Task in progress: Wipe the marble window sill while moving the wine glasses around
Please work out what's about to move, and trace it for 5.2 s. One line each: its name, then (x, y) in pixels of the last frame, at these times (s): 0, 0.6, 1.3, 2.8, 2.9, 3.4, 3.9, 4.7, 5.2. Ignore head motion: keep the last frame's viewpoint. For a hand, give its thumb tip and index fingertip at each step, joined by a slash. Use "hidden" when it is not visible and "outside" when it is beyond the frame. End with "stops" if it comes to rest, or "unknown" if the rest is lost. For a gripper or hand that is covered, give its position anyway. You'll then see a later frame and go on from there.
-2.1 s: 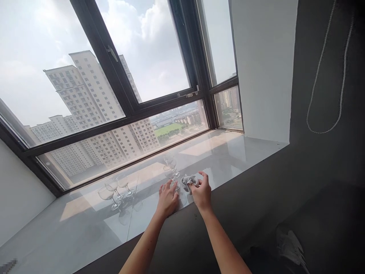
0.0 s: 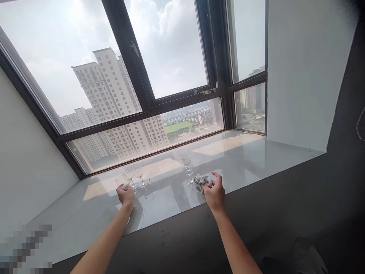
gray wiping cloth: (202, 182) (204, 181) (208, 180) (208, 180) (208, 179) (206, 181) (203, 182) (210, 179) (200, 183)
clear wine glass: (151, 179) (176, 173) (187, 180) (189, 179) (190, 179) (195, 182) (195, 183) (181, 177) (171, 174)
right hand: (202, 180)/(211, 173) (205, 180)/(213, 173) (210, 178)/(219, 172) (210, 178)/(217, 171) (210, 177)/(217, 170) (212, 181)/(209, 167) (206, 182)/(207, 171) (213, 178)/(218, 170) (202, 180)/(206, 173)

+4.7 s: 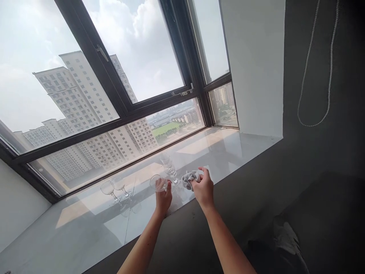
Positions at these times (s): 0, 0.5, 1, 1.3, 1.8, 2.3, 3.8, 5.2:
gray wiping cloth: (190, 179) (182, 185) (188, 181) (191, 180) (191, 183) (188, 184) (190, 183) (190, 181)
clear wine glass: (159, 183) (149, 181) (155, 171) (158, 166) (157, 169) stops
clear wine glass: (121, 189) (121, 189) (121, 189) (121, 189) (121, 189) (119, 189) (157, 182) (168, 184)
left hand: (169, 182)/(172, 184) (162, 179)/(163, 190) (161, 173)/(159, 180) (165, 172)/(161, 176) (138, 186)/(137, 191) (129, 190)/(126, 195) (158, 187)/(157, 189) (162, 191)/(166, 187)
right hand: (192, 178)/(197, 169) (182, 182)/(187, 174) (188, 177)/(195, 169) (191, 176)/(198, 169) (190, 178)/(198, 171) (188, 180)/(195, 171) (190, 179)/(197, 171) (190, 177)/(197, 169)

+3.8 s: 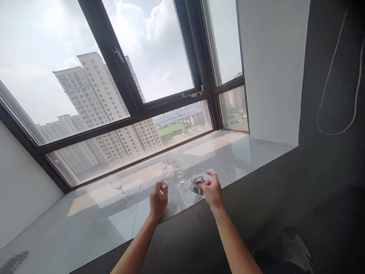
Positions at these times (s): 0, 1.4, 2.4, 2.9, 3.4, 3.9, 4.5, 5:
gray wiping cloth: (198, 183) (199, 181) (191, 185) (188, 186) (191, 183) (182, 188) (190, 185) (192, 183)
clear wine glass: (166, 180) (176, 183) (179, 189) (177, 188) (169, 182) (164, 183) (161, 181) (164, 179)
left hand: (165, 186)/(164, 187) (170, 189)/(173, 186) (173, 190)/(176, 187) (173, 190)/(176, 186) (168, 187)/(168, 185) (171, 187)/(171, 187) (165, 185)/(164, 187) (167, 186)/(168, 187)
right hand: (198, 179)/(205, 172) (199, 178)/(205, 170) (193, 185)/(195, 172) (189, 183)/(194, 174) (194, 183)/(199, 174) (183, 189)/(184, 177) (191, 184)/(195, 174) (194, 182)/(198, 173)

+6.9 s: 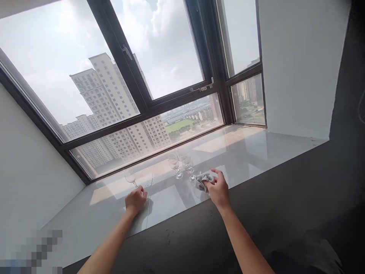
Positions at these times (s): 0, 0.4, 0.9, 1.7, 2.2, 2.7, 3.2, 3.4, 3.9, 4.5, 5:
gray wiping cloth: (204, 181) (204, 181) (202, 181) (205, 180) (204, 180) (190, 185) (184, 194) (183, 192) (202, 179) (205, 182) (202, 185)
clear wine glass: (132, 179) (131, 181) (153, 178) (184, 197) (183, 192) (180, 192) (179, 196) (177, 195) (170, 178) (176, 170) (175, 169)
left hand: (144, 190)/(143, 193) (136, 184)/(132, 182) (153, 180)/(153, 176) (178, 192)/(184, 182) (177, 190)/(180, 181) (178, 191)/(177, 189) (177, 196)/(178, 192) (176, 197)/(177, 193) (176, 180)/(173, 183) (183, 172)/(180, 174) (183, 174)/(182, 177)
right hand: (205, 177)/(210, 170) (204, 177)/(210, 170) (203, 177)/(209, 170) (205, 177)/(211, 170) (205, 177)/(210, 169) (191, 184)/(193, 172) (190, 194)/(185, 182) (184, 192)/(184, 180) (201, 176)/(206, 171) (206, 178)/(210, 172) (205, 185)/(207, 175)

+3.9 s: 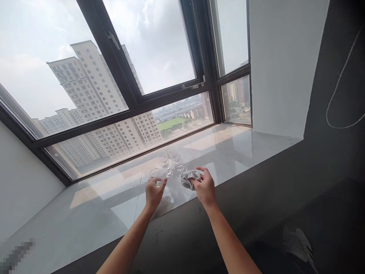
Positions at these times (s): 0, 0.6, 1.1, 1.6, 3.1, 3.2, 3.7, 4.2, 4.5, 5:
clear wine glass: (158, 177) (165, 169) (164, 168) (163, 169) (164, 169) (164, 171) (167, 169) stops
left hand: (165, 179)/(162, 182) (173, 171)/(169, 173) (172, 173)/(171, 176) (171, 173)/(171, 175) (172, 173)/(171, 179) (173, 173)/(171, 178) (173, 174)/(172, 177) stops
right hand: (190, 175)/(195, 169) (195, 176)/(199, 170) (194, 183)/(196, 174) (193, 184)/(196, 174) (193, 185)/(195, 173) (193, 185)/(195, 173) (193, 185)/(191, 174) (195, 185)/(188, 178) (192, 183)/(187, 175) (191, 181)/(187, 172)

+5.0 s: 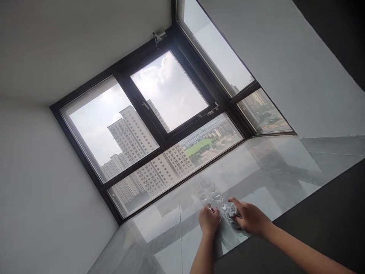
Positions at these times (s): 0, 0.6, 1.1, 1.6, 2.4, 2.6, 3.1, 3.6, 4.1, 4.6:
clear wine glass: (220, 199) (220, 199) (220, 199) (220, 199) (220, 199) (220, 199) (220, 199) (220, 199) (218, 196) (172, 222)
clear wine glass: hidden hidden (205, 198) (205, 198) (204, 196) (198, 198) (164, 218) stops
clear wine glass: (205, 201) (204, 203) (168, 212) (167, 208) stops
left hand: (215, 208)/(213, 209) (215, 212)/(214, 215) (177, 215)/(175, 222) (176, 210)/(171, 217) (209, 196)/(206, 196) (200, 198)/(199, 199) (169, 218)/(166, 219) (209, 209)/(201, 204) (223, 196)/(219, 196) (176, 224)/(174, 223)

